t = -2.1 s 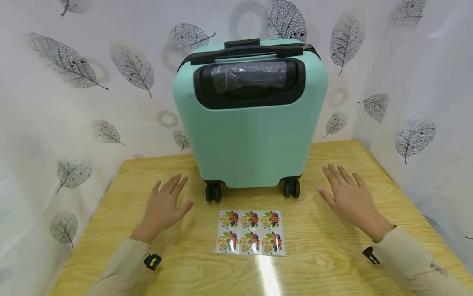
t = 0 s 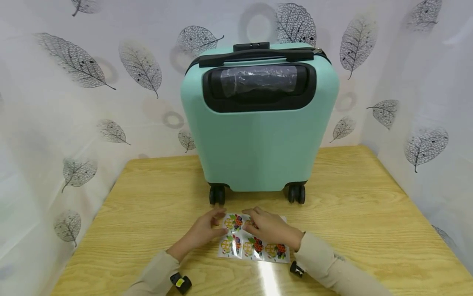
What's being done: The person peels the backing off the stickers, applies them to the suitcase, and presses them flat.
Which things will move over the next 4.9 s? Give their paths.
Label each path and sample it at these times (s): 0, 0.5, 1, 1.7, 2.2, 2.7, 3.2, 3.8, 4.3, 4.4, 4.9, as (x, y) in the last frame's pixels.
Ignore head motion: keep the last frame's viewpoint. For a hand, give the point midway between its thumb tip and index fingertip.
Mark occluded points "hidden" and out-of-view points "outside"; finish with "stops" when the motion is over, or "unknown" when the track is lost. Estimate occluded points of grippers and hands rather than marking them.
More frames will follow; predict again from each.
white glossy sticker sheet: (253, 237) (254, 237) (255, 237) (259, 238) (259, 236) (262, 231) (266, 229) (265, 231) stops
colorful fruit sticker: (234, 223) (233, 222) (234, 223) (240, 223) (239, 221) (240, 218) (243, 216) (246, 219) (248, 219) (249, 219) (255, 219)
colorful fruit sticker: (231, 245) (232, 245) (233, 246) (242, 248) (243, 247) (245, 244) (249, 243) (249, 245) (246, 245) (245, 245) (242, 244)
left hand: (227, 221) (228, 220) (227, 221) (236, 221) (237, 220) (241, 217) (245, 216) (245, 218) (240, 219) (239, 219) (236, 219)
right hand: (242, 220) (242, 223) (242, 226) (239, 226) (238, 222) (238, 221) (242, 218) (245, 220) (250, 218) (253, 218) (261, 218)

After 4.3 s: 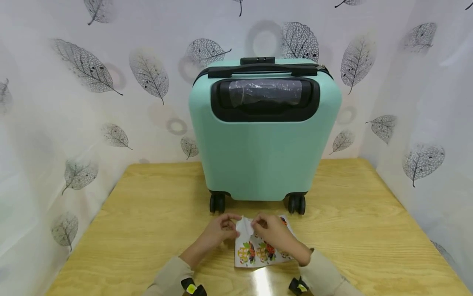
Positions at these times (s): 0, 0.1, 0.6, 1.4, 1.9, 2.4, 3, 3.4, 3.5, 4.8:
colorful fruit sticker: (249, 227) (250, 227) (256, 227) (262, 224) (266, 221) (264, 219) (260, 217) (261, 215) stops
left hand: (241, 227) (240, 227) (236, 227) (228, 225) (231, 221) (250, 221) (262, 230) (262, 226) (262, 226) (254, 218)
right hand: (251, 227) (254, 226) (262, 226) (271, 223) (276, 221) (273, 220) (270, 217) (270, 217) (269, 217) (268, 214)

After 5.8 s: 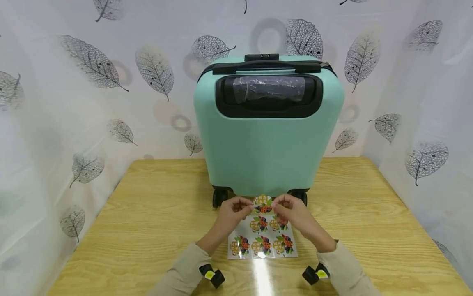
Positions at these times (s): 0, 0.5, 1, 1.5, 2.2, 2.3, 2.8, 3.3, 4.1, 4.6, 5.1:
colorful fruit sticker: (263, 204) (259, 187) (261, 171) (264, 157) (264, 141) (264, 139) (262, 135) stops
left hand: (253, 207) (249, 190) (250, 172) (253, 159) (253, 143) (253, 141) (251, 136) (250, 135) (249, 134) (247, 134) (253, 131)
right hand: (273, 207) (270, 190) (272, 173) (275, 159) (275, 143) (276, 140) (273, 137) (274, 137) (275, 136) (278, 136) (266, 133)

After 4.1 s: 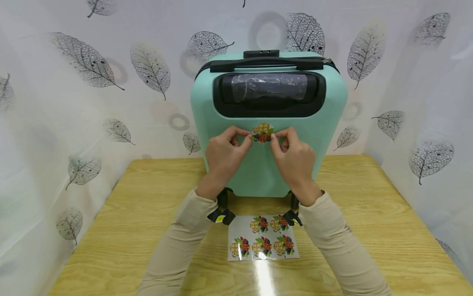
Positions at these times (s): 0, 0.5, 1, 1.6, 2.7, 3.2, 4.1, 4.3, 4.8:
left hand: (249, 135) (246, 134) (253, 131) (252, 134) (247, 177) (226, 213) (225, 236) (228, 236) (232, 244)
right hand: (275, 136) (279, 136) (266, 134) (264, 135) (256, 174) (254, 213) (246, 239) (245, 243) (243, 243)

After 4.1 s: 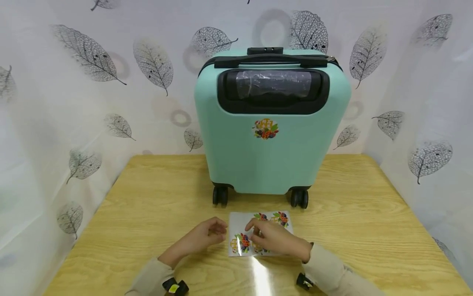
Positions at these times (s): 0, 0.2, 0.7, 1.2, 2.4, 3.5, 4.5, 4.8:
colorful fruit sticker: (240, 243) (240, 243) (242, 244) (242, 244) (245, 245) (247, 245) (260, 236) (267, 227)
left hand: (226, 232) (228, 233) (233, 240) (235, 237) (240, 238) (239, 239) (236, 238) (236, 237)
right hand: (247, 235) (245, 239) (243, 240) (244, 241) (241, 244) (244, 246) (265, 235) (274, 229)

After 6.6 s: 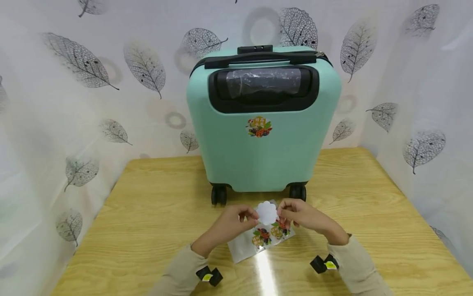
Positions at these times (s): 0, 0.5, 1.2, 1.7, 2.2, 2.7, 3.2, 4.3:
colorful fruit sticker: (267, 213) (267, 212) (266, 208) (268, 211) (265, 208) (265, 203) (264, 199) (245, 166)
left hand: (258, 222) (262, 222) (263, 221) (259, 214) (255, 208) (255, 204) (253, 202) (230, 172)
right hand: (277, 215) (277, 215) (276, 213) (278, 211) (280, 209) (276, 204) (271, 201) (255, 171)

